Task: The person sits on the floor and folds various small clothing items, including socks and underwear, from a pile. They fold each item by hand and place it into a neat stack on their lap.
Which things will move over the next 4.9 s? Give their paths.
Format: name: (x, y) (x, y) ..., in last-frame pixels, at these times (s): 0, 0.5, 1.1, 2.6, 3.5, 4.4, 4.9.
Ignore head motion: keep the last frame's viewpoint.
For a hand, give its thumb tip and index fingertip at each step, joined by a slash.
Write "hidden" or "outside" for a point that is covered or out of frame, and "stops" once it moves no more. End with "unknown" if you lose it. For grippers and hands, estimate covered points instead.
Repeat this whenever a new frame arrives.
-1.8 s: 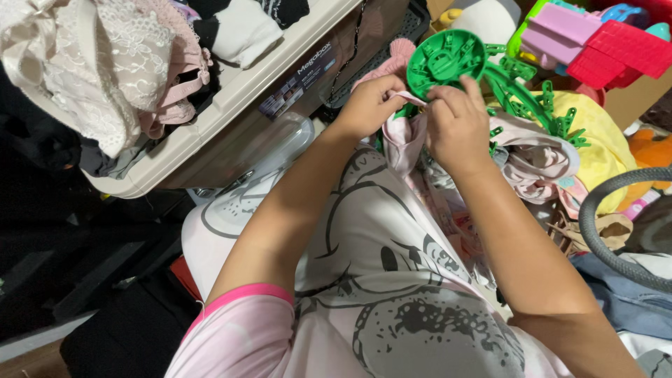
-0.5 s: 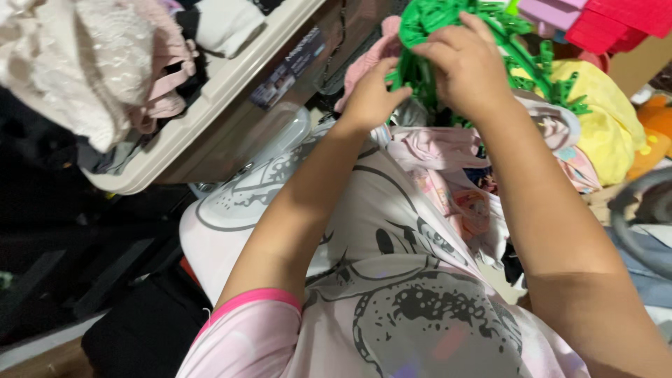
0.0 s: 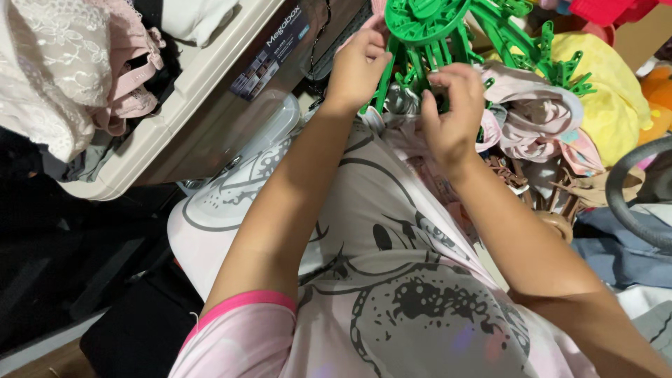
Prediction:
green plastic clip hanger: (443, 37) (444, 40) (441, 44) (425, 47) stops
gray-green patterned underwear: (399, 100) (399, 100) (411, 112) (405, 129) (412, 148) hidden hidden
left hand: (389, 56)/(381, 47) (390, 70)/(376, 61) (396, 77)/(382, 75) (396, 85)/(384, 79) (407, 91)/(379, 105) (401, 111)/(395, 98) (400, 113)/(396, 104)
right hand: (428, 97)/(436, 85) (402, 120)/(417, 87) (411, 112)/(407, 118) (410, 161)/(401, 148) (405, 115)/(396, 120) (383, 139)/(383, 133) (379, 140)/(374, 136)

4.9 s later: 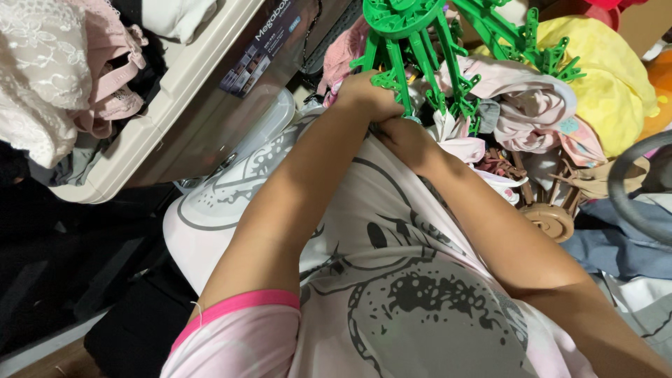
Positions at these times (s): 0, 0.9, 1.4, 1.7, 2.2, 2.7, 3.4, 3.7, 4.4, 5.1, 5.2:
green plastic clip hanger: (422, 37) (417, 23) (433, 14) outside outside outside outside outside outside outside (448, 2)
white underwear with pastel stripes: hidden hidden hidden (364, 100) (371, 106) (401, 120) (400, 108) (400, 103) (396, 122) (375, 131) (385, 135)
left hand: (398, 106)/(394, 97) (382, 100)/(390, 70) (389, 98)/(395, 81) (345, 66)/(341, 35) (373, 55)/(367, 37) (414, 73)/(407, 71) (400, 97)/(411, 89) (396, 93)/(411, 86) (396, 135)/(397, 136) (356, 138)/(364, 144) (382, 150)/(374, 140)
right hand: (376, 136)/(371, 131) (437, 103)/(442, 78) (418, 48)/(424, 46) outside outside outside (454, 21)/(423, 45) (419, 31)/(409, 41) (426, 31)/(410, 32) (410, 68)/(391, 73) (396, 68)/(384, 79)

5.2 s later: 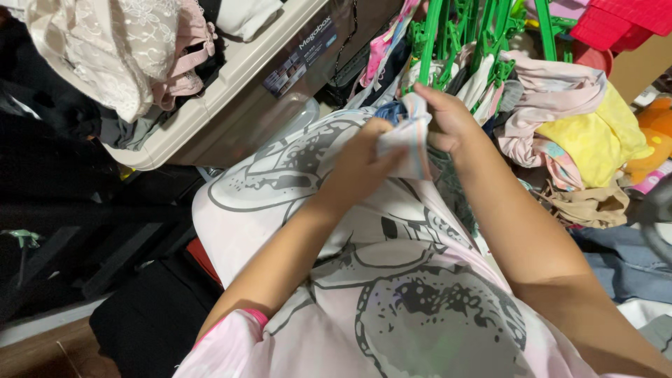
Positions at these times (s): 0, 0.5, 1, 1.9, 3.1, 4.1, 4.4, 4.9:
green plastic clip hanger: (469, 31) (480, 35) (487, 37) (467, 44) (451, 41) (456, 44) (454, 38) outside
white underwear with pastel stripes: (405, 136) (411, 126) (450, 155) (458, 175) hidden hidden hidden hidden
bright pink patterned underwear: (380, 50) (380, 50) (380, 50) (380, 50) (380, 50) (380, 50) (395, 71) (391, 48)
left hand: (403, 147)/(396, 139) (402, 139)/(393, 136) (437, 176)/(434, 162) (436, 128)/(427, 126) (420, 77)/(408, 64) (417, 134)/(430, 108) (392, 98)/(403, 84) (397, 52)/(401, 38)
right hand: (417, 83)/(404, 93) (446, 78)/(446, 91) (473, 62)/(472, 70) (463, 98)/(459, 59) (414, 150)/(403, 141) (416, 91)/(437, 70) (428, 73)/(433, 63) (462, 10)/(468, 9)

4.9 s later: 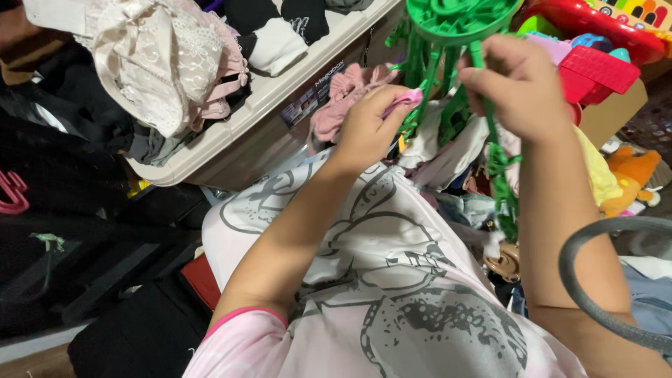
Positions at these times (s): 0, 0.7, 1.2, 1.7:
green plastic clip hanger: (460, 53) (442, 101) stops
bright pink patterned underwear: (404, 102) (401, 126) (402, 135) (411, 130)
left hand: (409, 106)/(412, 95) (410, 129)/(402, 131) (398, 130)/(399, 127) (409, 133)/(413, 116)
right hand: (465, 78)/(470, 77) (444, 127)/(454, 116) (406, 151)/(405, 142) (416, 121)/(396, 117)

